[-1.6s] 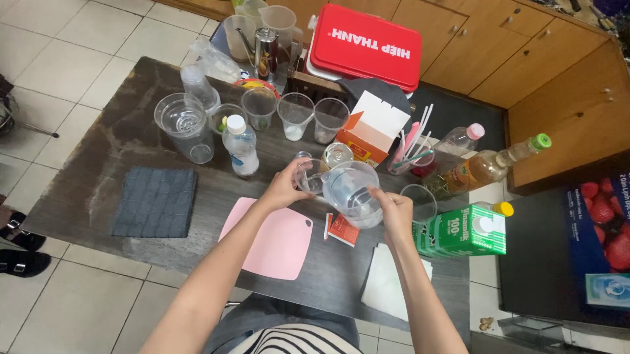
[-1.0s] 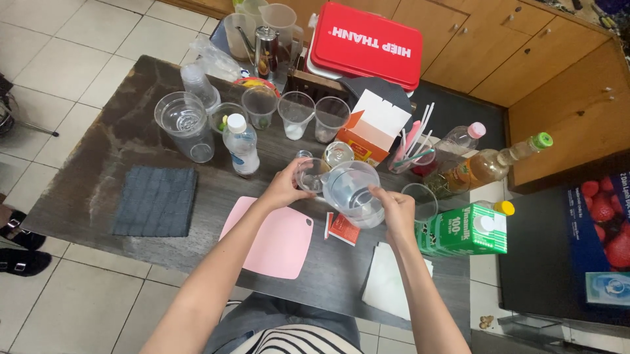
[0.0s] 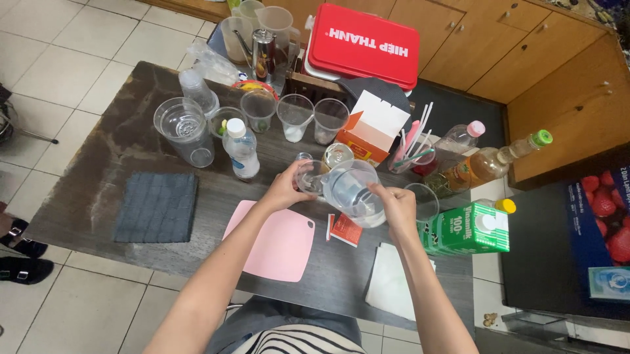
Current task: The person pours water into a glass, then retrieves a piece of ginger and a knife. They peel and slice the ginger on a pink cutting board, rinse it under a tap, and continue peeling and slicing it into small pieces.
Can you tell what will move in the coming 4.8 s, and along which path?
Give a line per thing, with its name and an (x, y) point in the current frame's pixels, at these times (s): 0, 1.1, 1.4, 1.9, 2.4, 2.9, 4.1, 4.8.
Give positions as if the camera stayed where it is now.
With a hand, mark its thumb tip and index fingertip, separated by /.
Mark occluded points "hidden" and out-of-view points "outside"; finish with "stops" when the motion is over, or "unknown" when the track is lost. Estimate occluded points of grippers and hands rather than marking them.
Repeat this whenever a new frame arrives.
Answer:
clear plastic measuring jug: (353, 193) (357, 190) (358, 191) (357, 190) (357, 189) (356, 190) (356, 190) (361, 182)
right hand: (364, 181)/(386, 207) (371, 181)/(389, 202) (367, 176)/(387, 200) (368, 179)/(385, 200) (368, 178)/(379, 201) (369, 180)/(375, 198) (369, 183)/(373, 199) (375, 193)/(373, 195)

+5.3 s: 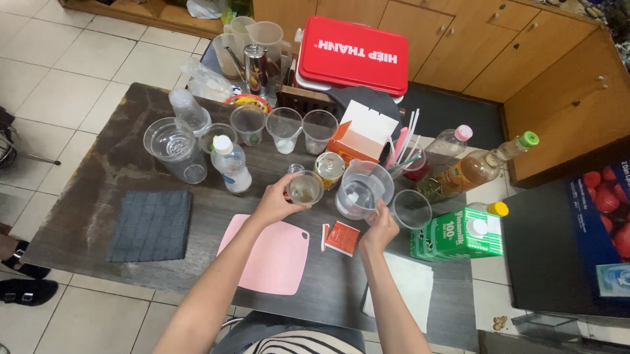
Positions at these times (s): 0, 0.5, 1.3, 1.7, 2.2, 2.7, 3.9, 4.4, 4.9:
small drinking glass: (305, 189) (298, 185) (297, 176) (297, 176) (297, 176) (297, 176) (297, 176) (286, 159) (275, 152)
left hand: (308, 209)/(303, 175) (303, 205)/(293, 171) (301, 197)/(274, 161) (311, 231)/(308, 220) (325, 239)/(323, 234) (336, 246)/(341, 233) (305, 195)/(294, 146) (294, 179)/(283, 137) (284, 169)/(268, 136)
right hand: (379, 202)/(374, 204) (376, 204)/(368, 215) (340, 246)/(341, 239) (342, 248)/(354, 226) (356, 238)/(354, 234) (338, 237)/(337, 236) (338, 235)/(338, 232) (339, 234)/(338, 230) (342, 236)/(342, 231)

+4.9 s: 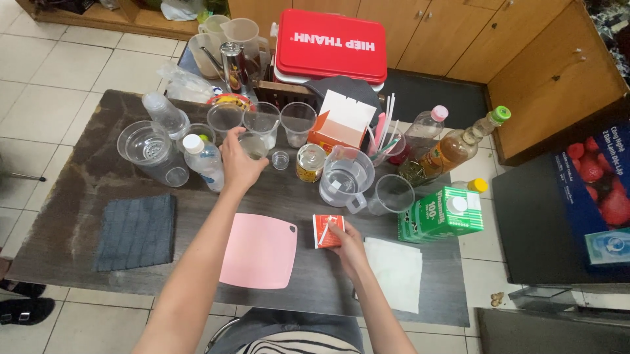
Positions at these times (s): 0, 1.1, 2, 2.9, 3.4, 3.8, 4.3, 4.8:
orange tea bag wrapper: (329, 231) (322, 227) (304, 229) (308, 237) (312, 237) (315, 236) stops
pink cutting board: (253, 251) (250, 250) (305, 261) stops
dark gray folded cloth: (136, 232) (136, 232) (135, 229) (262, 207) (261, 205) (263, 208) (251, 212) (145, 226)
left hand: (263, 161)/(244, 130) (280, 252)/(282, 225) (177, 224)/(151, 210) (295, 202)/(290, 186) (287, 188)/(272, 176) (289, 199)/(288, 183) (278, 203)/(278, 183) (178, 216)/(164, 194)
right hand: (328, 224)/(329, 219) (321, 219)/(321, 216) (302, 222)/(301, 220) (304, 229)/(305, 227) (310, 230)/(309, 226) (315, 229)/(313, 226) stops

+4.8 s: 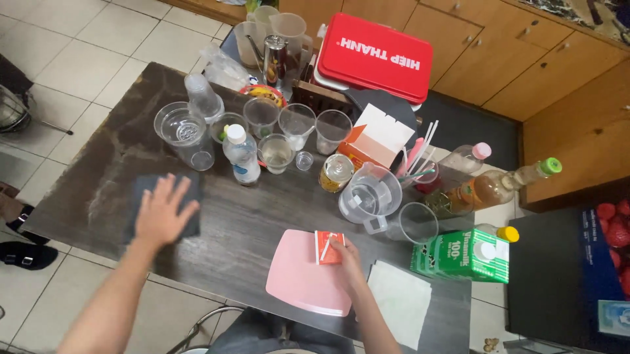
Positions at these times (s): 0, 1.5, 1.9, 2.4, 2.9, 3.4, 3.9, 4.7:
orange tea bag wrapper: (330, 248) outside outside outside outside outside hidden hidden
left hand: (196, 203)/(187, 178) outside outside outside outside outside outside outside
right hand: (330, 239)/(328, 239) outside outside outside outside outside outside outside

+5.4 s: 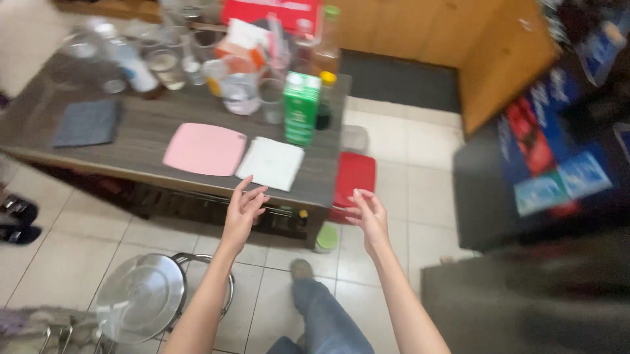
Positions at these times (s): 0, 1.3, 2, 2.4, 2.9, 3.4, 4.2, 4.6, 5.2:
pink cutting board: (205, 149) (205, 144) (199, 141) (200, 140) (198, 136) stops
plastic bottle with white cap: (128, 61) (128, 61) (128, 61) (128, 61) (128, 61) (128, 61) (143, 60) (162, 66) (166, 60)
left hand: (262, 195)/(252, 177) (202, 146)/(187, 121) (202, 149)/(186, 120) (198, 147)/(184, 119) (196, 143)/(181, 116) (130, 72)/(137, 79) (138, 36)/(142, 39) (148, 57)/(149, 53) (135, 37)/(132, 31)
right hand: (355, 191)/(356, 191) (201, 138)/(209, 122) (193, 136)/(204, 118) (195, 139)/(207, 119) (195, 138)/(206, 118) (167, 90)/(172, 86) (118, 53)/(135, 33) (139, 61)/(156, 42) (145, 60)/(164, 30)

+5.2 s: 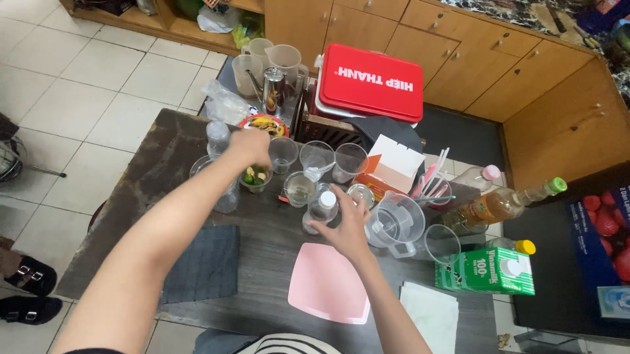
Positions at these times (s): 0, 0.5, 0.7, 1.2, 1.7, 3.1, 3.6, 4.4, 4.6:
left hand: (269, 168)/(261, 155) (285, 150)/(278, 141) (280, 151)/(276, 141) (258, 181)/(260, 167) (270, 165)/(261, 157) (276, 158)/(271, 143) (266, 182)/(267, 170) (268, 174)/(264, 168) (269, 160)/(268, 155)
right hand: (309, 225)/(332, 186) (310, 213)/(347, 162) (314, 214)/(349, 167) (312, 212)/(338, 172) (307, 204)/(317, 196) (252, 191)/(261, 190) (254, 185)/(261, 183) (253, 188)/(258, 190) (253, 189)/(258, 190)

